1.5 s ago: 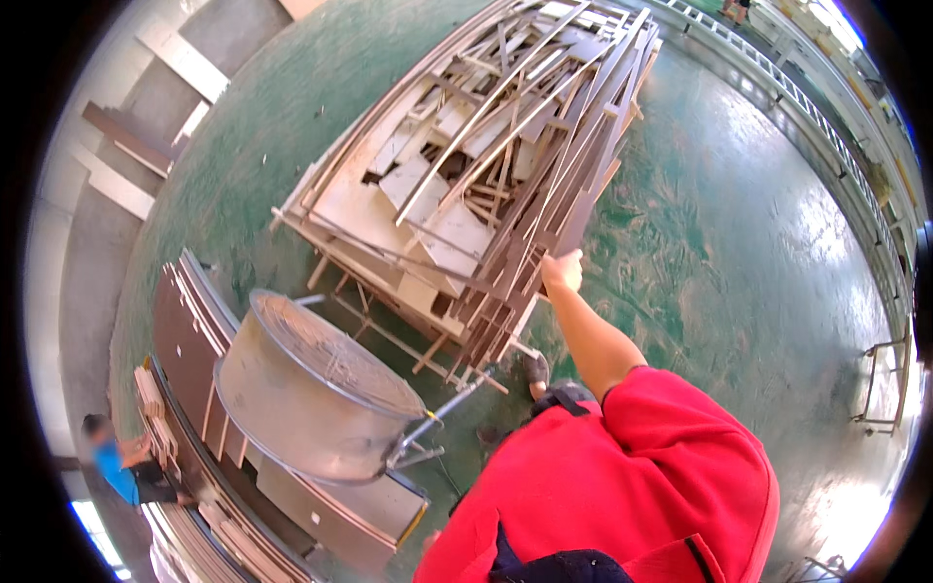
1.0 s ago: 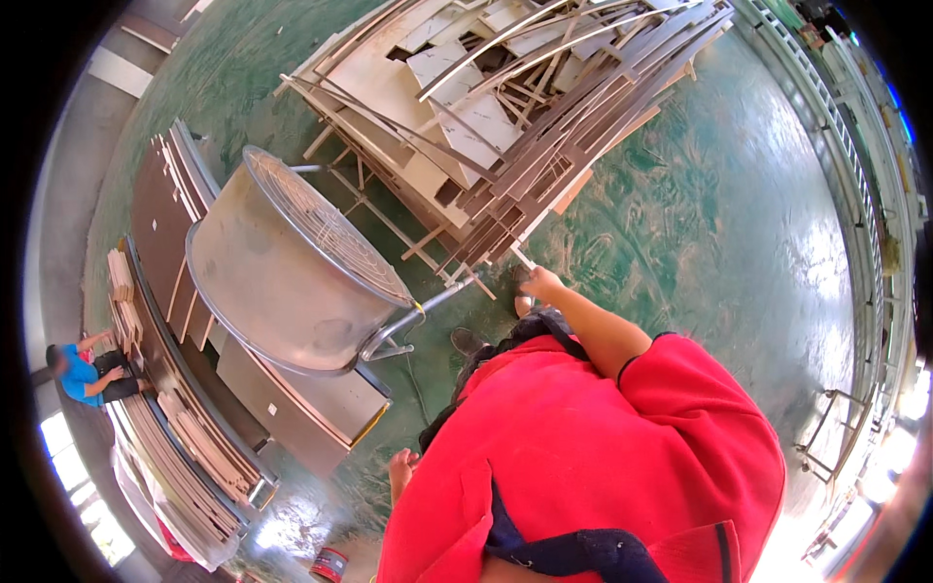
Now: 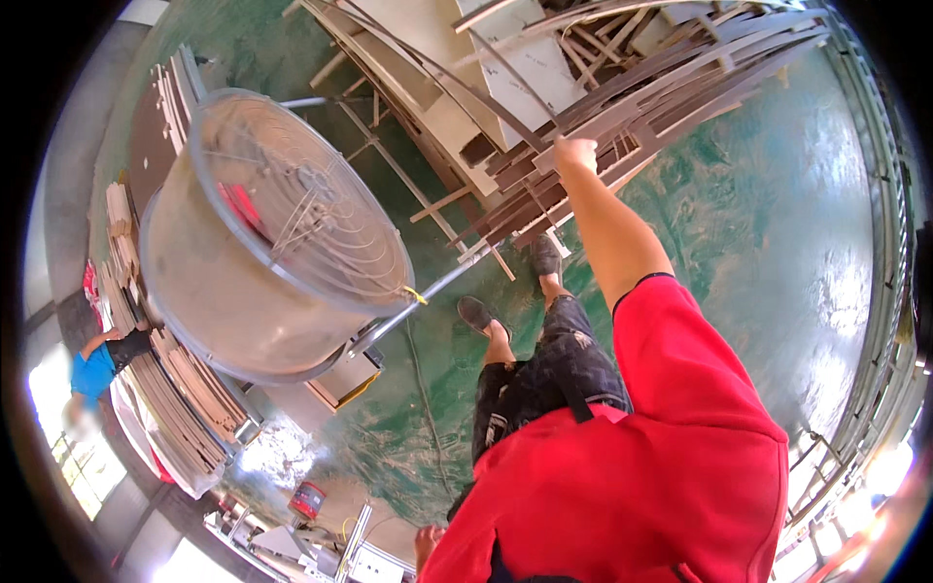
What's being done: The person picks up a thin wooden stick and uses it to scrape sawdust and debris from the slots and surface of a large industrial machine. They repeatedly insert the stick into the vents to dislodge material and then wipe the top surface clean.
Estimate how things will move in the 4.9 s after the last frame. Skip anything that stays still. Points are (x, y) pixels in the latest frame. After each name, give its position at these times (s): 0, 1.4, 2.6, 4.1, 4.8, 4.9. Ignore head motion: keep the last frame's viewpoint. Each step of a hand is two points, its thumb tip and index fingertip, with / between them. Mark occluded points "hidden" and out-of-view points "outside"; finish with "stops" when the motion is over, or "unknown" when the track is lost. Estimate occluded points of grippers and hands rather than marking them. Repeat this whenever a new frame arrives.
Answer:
long dark brown cut-out board frame: (656, 105) (683, 102) (693, 104) hidden hidden hidden
left hand: (431, 523)/(432, 519) (444, 471)/(447, 470) (454, 444)/(456, 442) (391, 561)/(390, 549) (361, 568)/(362, 561) (359, 571)/(361, 564)
right hand: (563, 137)/(586, 151) (589, 197)/(592, 198) (596, 315)/(600, 301) (373, 405)/(377, 391) (337, 453)/(338, 445) (336, 459)/(337, 451)

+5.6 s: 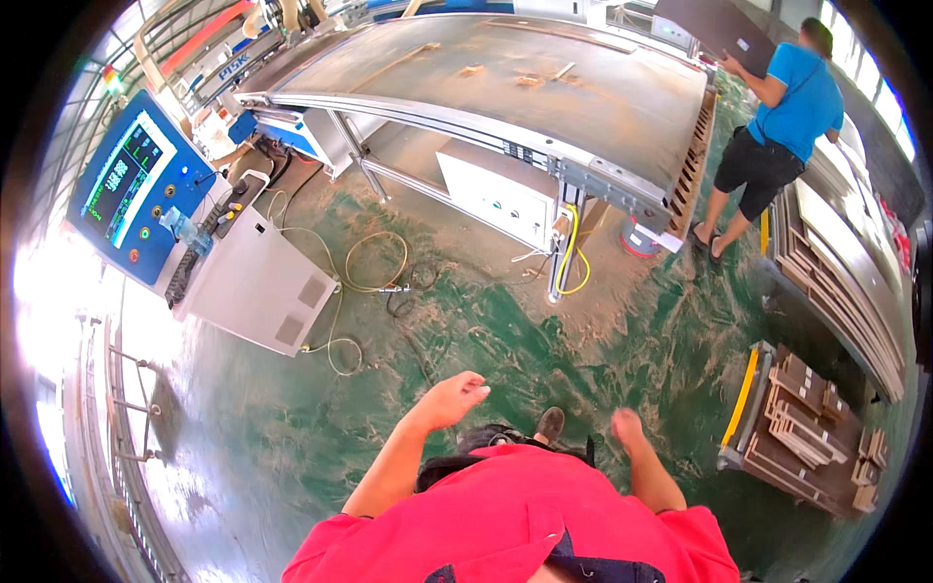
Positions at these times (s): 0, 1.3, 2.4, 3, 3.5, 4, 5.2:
long thin wooden stick with L-shaped end: (389, 67) (389, 67) (389, 67) (389, 67) (386, 53) (412, 58) (498, 161)
bunch of small wood scraps: (560, 73) (515, 64) (536, 55) (560, 72) (555, 75) (546, 72) (504, 57)
left hand: (486, 395)/(483, 388) (371, 176)/(371, 185) (376, 112)/(380, 116) (357, 88)/(351, 87) (364, 82)/(362, 87) (381, 78)/(379, 81) (383, 157)/(383, 163)
right hand: (613, 422)/(614, 424) (525, 91)/(531, 80) (554, 71)/(563, 71) (573, 85)/(584, 79) (564, 88)/(582, 86) (566, 90)/(569, 89) (513, 75)/(526, 64)

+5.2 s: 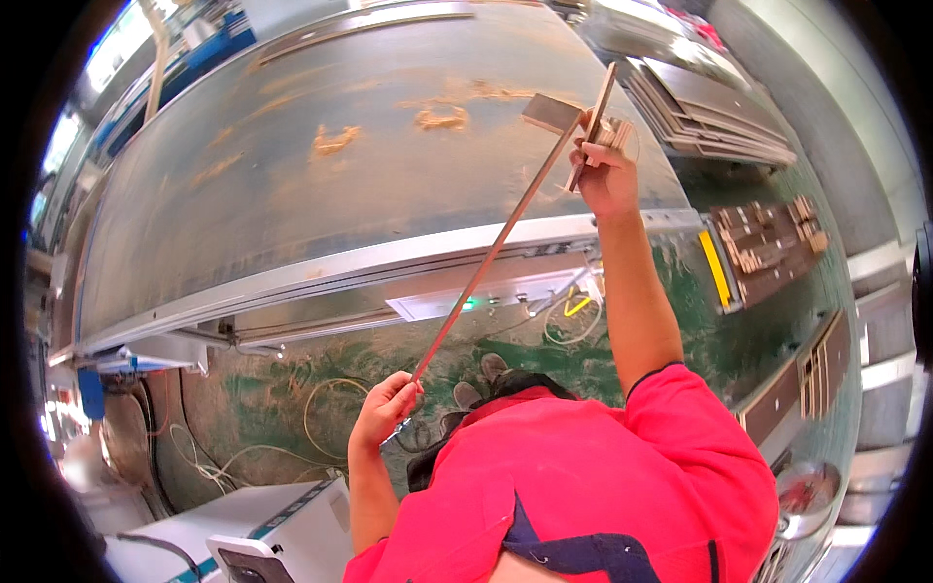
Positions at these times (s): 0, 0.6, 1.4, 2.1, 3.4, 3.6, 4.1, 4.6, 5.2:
long thin wooden stick with L-shaped end: (496, 248) (692, 349) (748, 491) (746, 530) (762, 514) (763, 520) (759, 530) (775, 533) (772, 467)
bunch of small wood scraps: (599, 131) (810, 349) (780, 539) outside outside (783, 579) hidden hidden hidden
left hand: (412, 385)/(419, 392) (594, 422)/(587, 433) (748, 460)/(735, 462) (759, 507)/(754, 507) (772, 525)/(768, 529) (774, 537)/(770, 542) (768, 546)/(765, 551) (764, 553)/(755, 558) (757, 512)/(752, 515)
right hand: (589, 150)/(589, 120) (796, 354)/(812, 335) (774, 536)/(783, 534) outside (768, 582)/outside (784, 579)/outside (727, 567)/(726, 567) (752, 552)/(750, 549) (757, 475)/(755, 470)

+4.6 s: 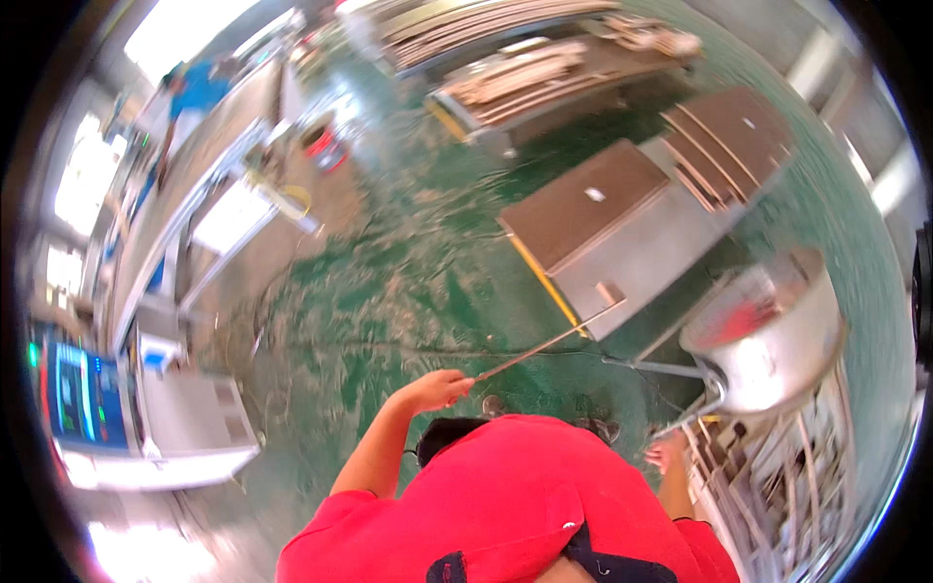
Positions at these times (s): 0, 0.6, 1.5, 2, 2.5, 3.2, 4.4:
long thin wooden stick with L-shaped end: (542, 347) (337, 208) (304, 83) (301, 69) (295, 75) (280, 79) (275, 87)
left hand: (471, 379)/(462, 393) (339, 269)/(346, 279) (308, 112)/(314, 114) (303, 92)/(307, 95) (298, 86)/(302, 89) (280, 89)/(283, 90) (268, 98)/(273, 95)
right hand: (661, 436)/(664, 432) (476, 260)/(479, 256) (336, 100)/(337, 105) (358, 83)/(359, 87) (314, 73)/(314, 76) (282, 82)/(282, 85) (277, 88)/(277, 91)

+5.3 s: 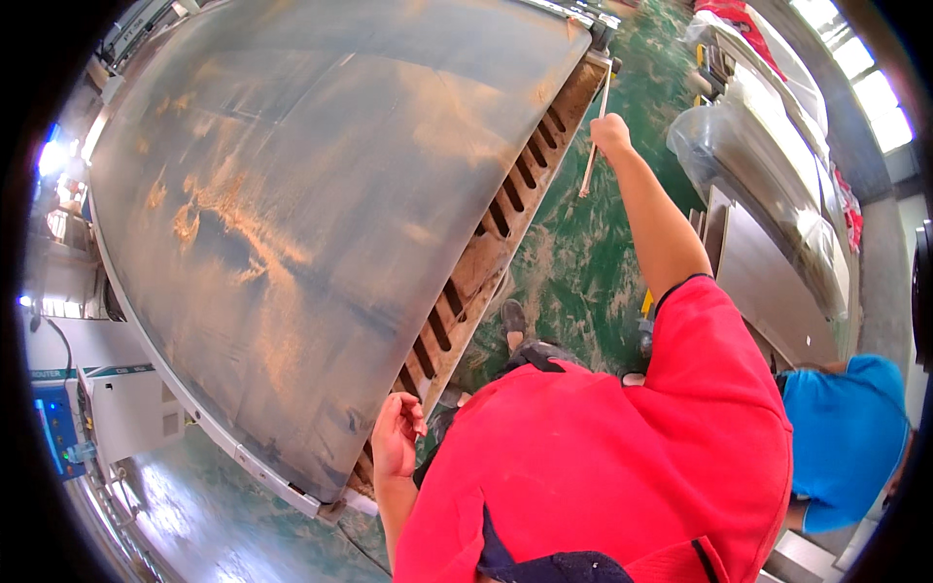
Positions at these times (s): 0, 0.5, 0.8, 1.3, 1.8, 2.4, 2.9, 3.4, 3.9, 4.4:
long thin wooden stick with L-shaped end: (598, 131) (591, 130) (596, 141) (611, 171) (611, 122) (656, 158) (665, 184) (621, 78) (634, 91) (628, 208)
left hand: (394, 399)/(411, 402) (453, 351)/(470, 354) (423, 359)/(439, 363) (402, 369)/(418, 374) (431, 356)/(446, 360) (439, 345)/(453, 351) (411, 366)/(425, 370) (437, 350)/(451, 353) (418, 351)/(434, 356) (401, 397)/(416, 401)
right hand: (594, 123)/(595, 133) (589, 127)/(592, 131) (606, 144)/(606, 144) (607, 162)/(604, 160) (602, 115)/(599, 102) (650, 162)/(631, 144) (646, 177)/(631, 160) (618, 83)/(624, 85) (624, 96)/(624, 101) (606, 220)/(591, 201)

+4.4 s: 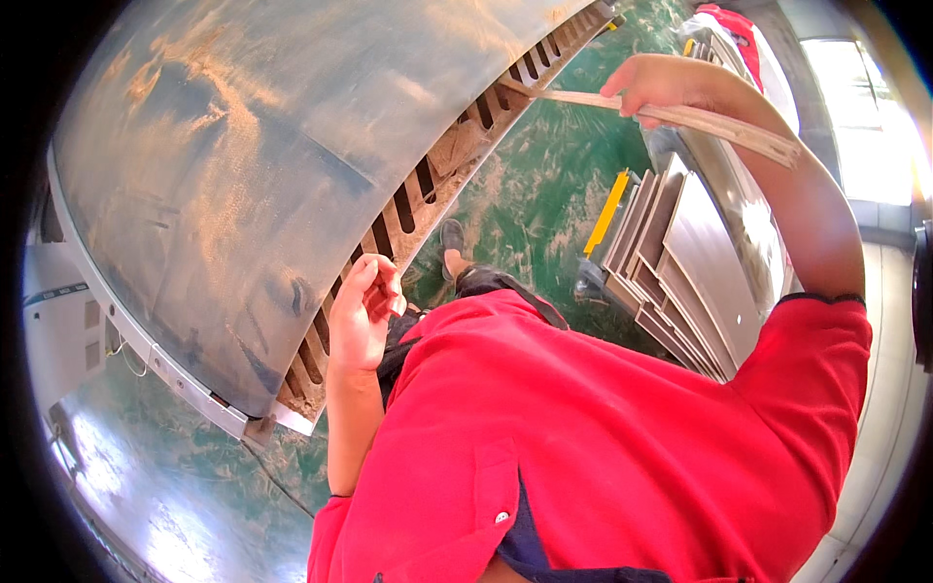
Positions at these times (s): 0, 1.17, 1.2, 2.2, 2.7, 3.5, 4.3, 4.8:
long thin wooden stick with L-shaped end: (649, 109) (677, 147) (678, 152) (687, 78) (683, 43) outside (681, 1) outside
left hand: (369, 264)/(387, 271) (582, 152)/(590, 163) (587, 150)/(595, 161) (574, 125)/(577, 136) (556, 128)/(562, 137) (565, 99)/(570, 105) (585, 78)/(591, 87) (581, 71)/(588, 75)
right hand: (630, 110)/(609, 98) (674, 133)/(661, 119) (674, 134)/(661, 121) (683, 83)/(673, 64) (685, 37)/(675, 34) outside outside outside

